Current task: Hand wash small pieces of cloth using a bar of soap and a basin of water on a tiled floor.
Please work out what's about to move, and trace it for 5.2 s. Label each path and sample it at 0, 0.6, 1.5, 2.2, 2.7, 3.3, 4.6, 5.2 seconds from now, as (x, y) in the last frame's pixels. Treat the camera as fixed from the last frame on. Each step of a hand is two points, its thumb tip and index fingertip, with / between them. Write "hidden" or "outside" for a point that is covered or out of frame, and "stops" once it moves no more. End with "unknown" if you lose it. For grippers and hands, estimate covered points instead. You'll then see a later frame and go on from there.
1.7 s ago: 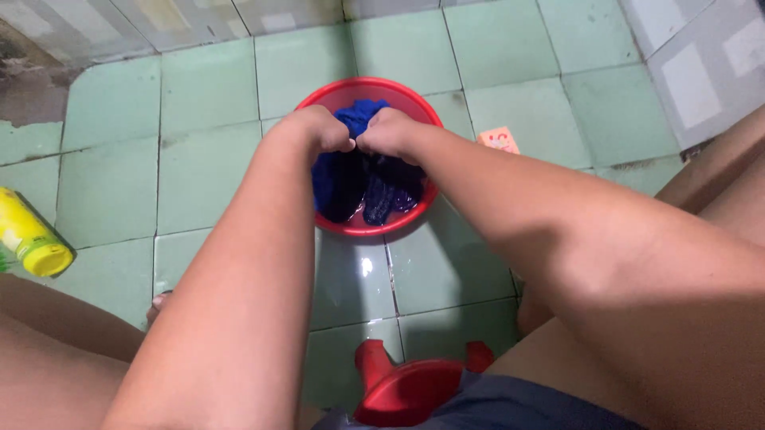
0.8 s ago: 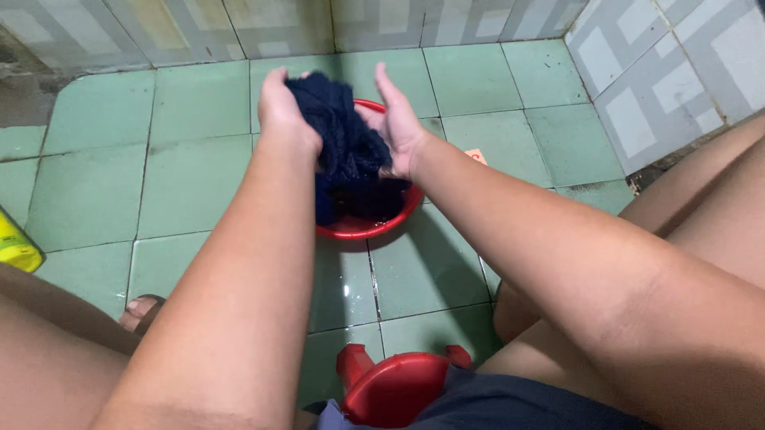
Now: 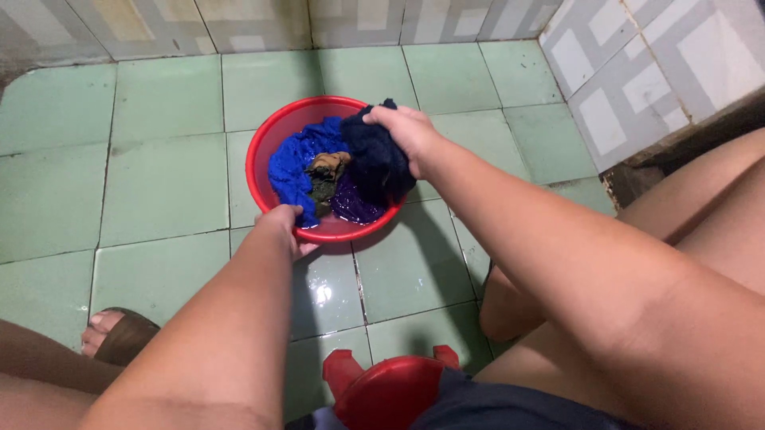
navy blue square cloth: (377, 155) (386, 146) (358, 158) (308, 123) (329, 114) (318, 166) (305, 137) (328, 139)
red plastic basin with wet cloths: (325, 168) (290, 171) (105, 210) stops
left hand: (302, 205)/(301, 211) (273, 226)/(264, 216) (273, 138)/(270, 152) (312, 78)/(307, 70) (331, 81)/(310, 60) (324, 105)/(321, 100) (312, 98)/(303, 92) (259, 176)/(251, 150)
right hand: (370, 116)/(372, 117) (381, 110)/(388, 110) (340, 125)/(348, 130) (316, 80)/(315, 89) (342, 39)/(354, 49) (314, 64)/(329, 102) (355, 160)/(362, 167) (398, 52)/(396, 78)

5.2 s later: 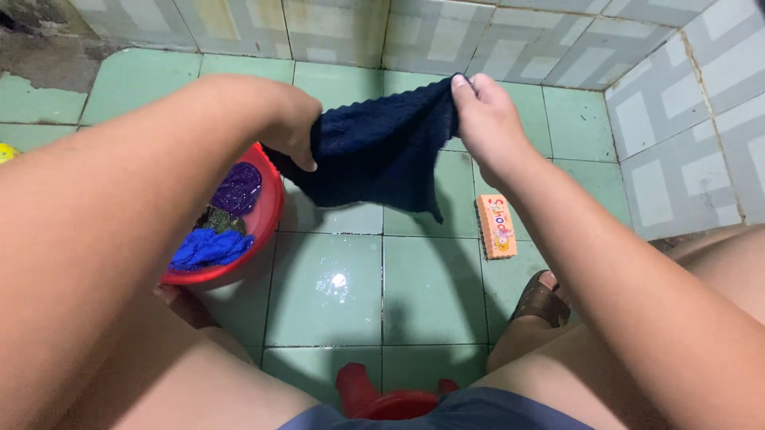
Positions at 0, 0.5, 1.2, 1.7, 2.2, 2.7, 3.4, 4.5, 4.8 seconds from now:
navy blue square cloth: (373, 149) (380, 166) (369, 158) (351, 207) (362, 210) (359, 226) (356, 190) stops
left hand: (304, 175)/(298, 150) (295, 135)/(294, 134) (295, 155)/(306, 149) (308, 283)/(310, 276) (317, 290)/(314, 285) (334, 293)/(330, 296) (344, 192)/(325, 165) (343, 208)/(331, 177) (344, 206)/(331, 175)
right hand: (455, 77)/(448, 100) (450, 112)/(465, 128) (433, 174)/(446, 173) (428, 261)/(428, 256) (435, 288)/(435, 279) (414, 290)/(426, 283) (352, 196)/(365, 161) (366, 197)/(375, 155) (442, 180)/(460, 147)

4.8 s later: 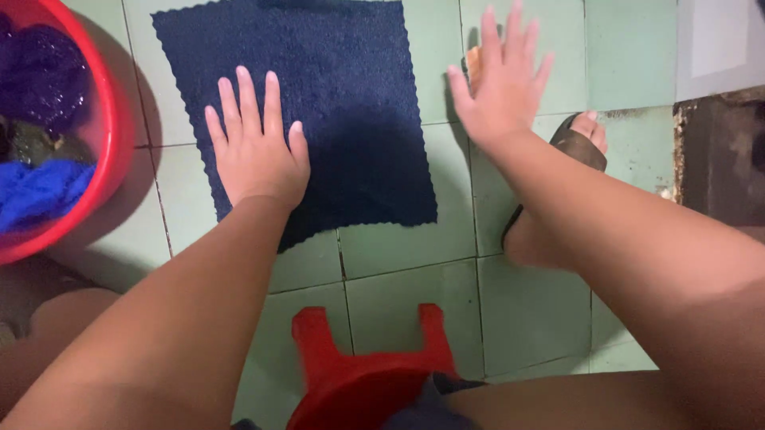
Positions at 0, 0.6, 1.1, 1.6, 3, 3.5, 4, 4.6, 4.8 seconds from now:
orange scrub brush: (476, 69) (310, 69) (257, 124) (303, 84) (220, 111) hidden hidden (352, 23) (378, 15)
left hand: (298, 127)/(268, 74) (293, 131)/(267, 81) (244, 152)/(202, 119) (231, 154)/(188, 120) (235, 155)/(188, 123) (237, 154)/(186, 123) (243, 155)/(194, 125) (243, 155)/(193, 124) (239, 152)/(189, 120)
right hand: (453, 75)/(489, 12) (293, 99)/(297, 16) (254, 152)/(228, 76) (303, 121)/(272, 56) (241, 138)/(212, 62) outside outside (354, 37)/(336, 26) outside/(466, 7)

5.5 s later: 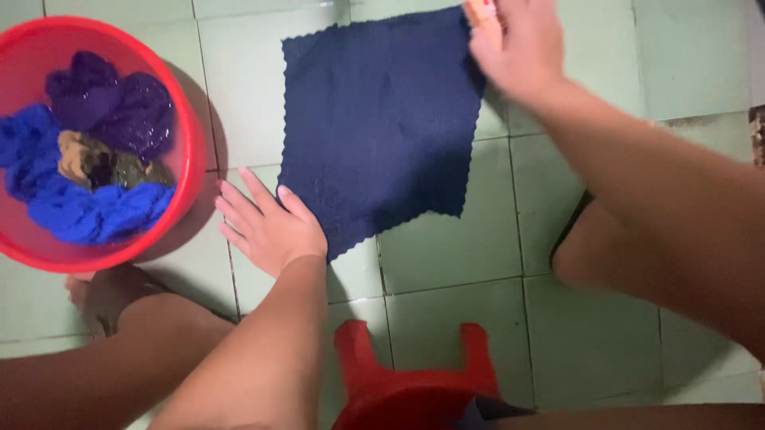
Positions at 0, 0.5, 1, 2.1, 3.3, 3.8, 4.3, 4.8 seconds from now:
navy blue square cloth: (377, 125) (377, 125) (377, 125) (377, 125) (383, 106) (386, 201) stops
orange scrub brush: (483, 17) (435, 118) (436, 90) (234, 187) (238, 162) stops
left hand: (282, 190)/(238, 168) (288, 193)/(245, 171) (286, 178)/(247, 163) (272, 220)/(224, 173) (255, 98)/(255, 88) (257, 108)/(239, 64) (334, 189)/(312, 148) (388, 242)/(381, 197)
right hand: (480, 39)/(483, 2) (432, 148)/(424, 108) (450, 51)/(463, 37) (399, 190)/(409, 137) (488, 40)/(478, 40) (465, 31)/(457, 21) (390, 186)/(391, 136) (394, 184)/(401, 132)

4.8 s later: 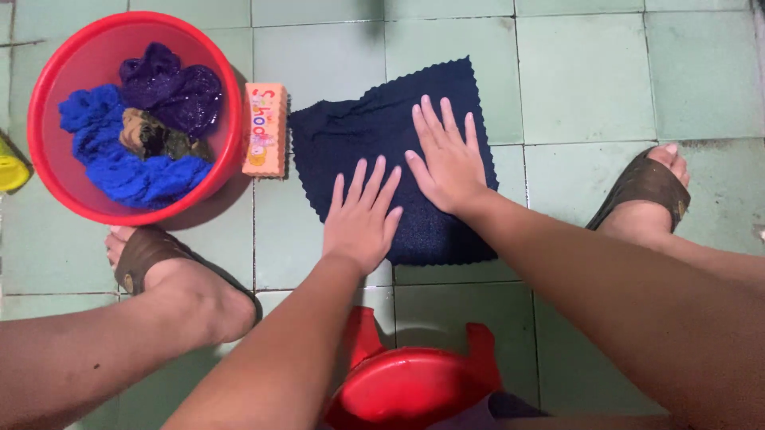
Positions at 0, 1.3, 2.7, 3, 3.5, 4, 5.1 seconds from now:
navy blue square cloth: (394, 167) (373, 154) (386, 131) stops
orange scrub brush: (265, 130) (253, 100) (417, 15) (486, 3) (382, 83) (661, 45) (487, 77)
left hand: (399, 213)/(394, 169) (283, 138)/(238, 91) (297, 99)/(252, 66) (309, 113)/(269, 80) (339, 102)/(315, 61) (339, 97)/(316, 58) (342, 109)/(320, 71)
right hand: (407, 158)/(417, 107) (333, 102)/(314, 68) outside/(384, 11) outside (380, 113)/(378, 37) (631, 54)/(705, 5) (468, 100)/(522, 44)

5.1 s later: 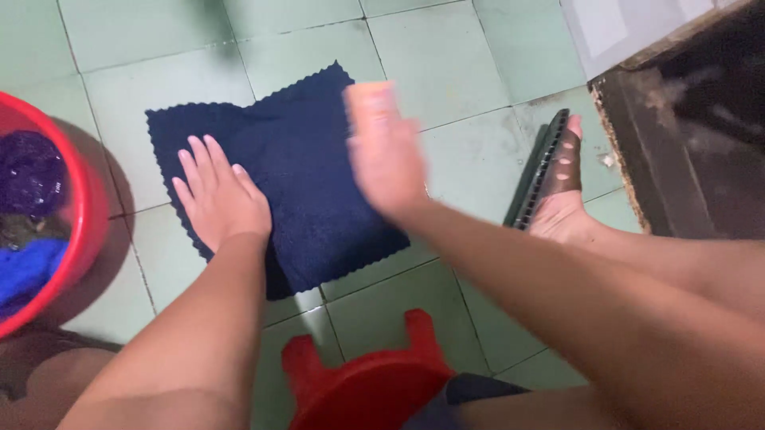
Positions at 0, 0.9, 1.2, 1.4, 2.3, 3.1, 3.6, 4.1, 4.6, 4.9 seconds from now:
orange scrub brush: (372, 117) (348, 193) (443, 178) (355, 122) (219, 166) (237, 153) (333, 102) (234, 141) (371, 46) (246, 142)
left hand: (238, 169)/(207, 136) (249, 220)/(222, 185) (248, 213)/(221, 180) (202, 208)/(156, 193) (211, 211)/(175, 184) (214, 186)/(190, 154) (215, 186)/(194, 154) (219, 192)/(211, 154) (218, 189)/(211, 151) (222, 189)/(210, 148)
right hand: (357, 142)/(388, 90) (348, 228)/(353, 170) (414, 197)/(451, 152) (338, 147)/(369, 92) (226, 200)/(201, 137) (237, 190)/(226, 125) (321, 128)/(332, 68) (236, 176)/(225, 113) (348, 60)/(385, 37) (248, 182)/(242, 110)

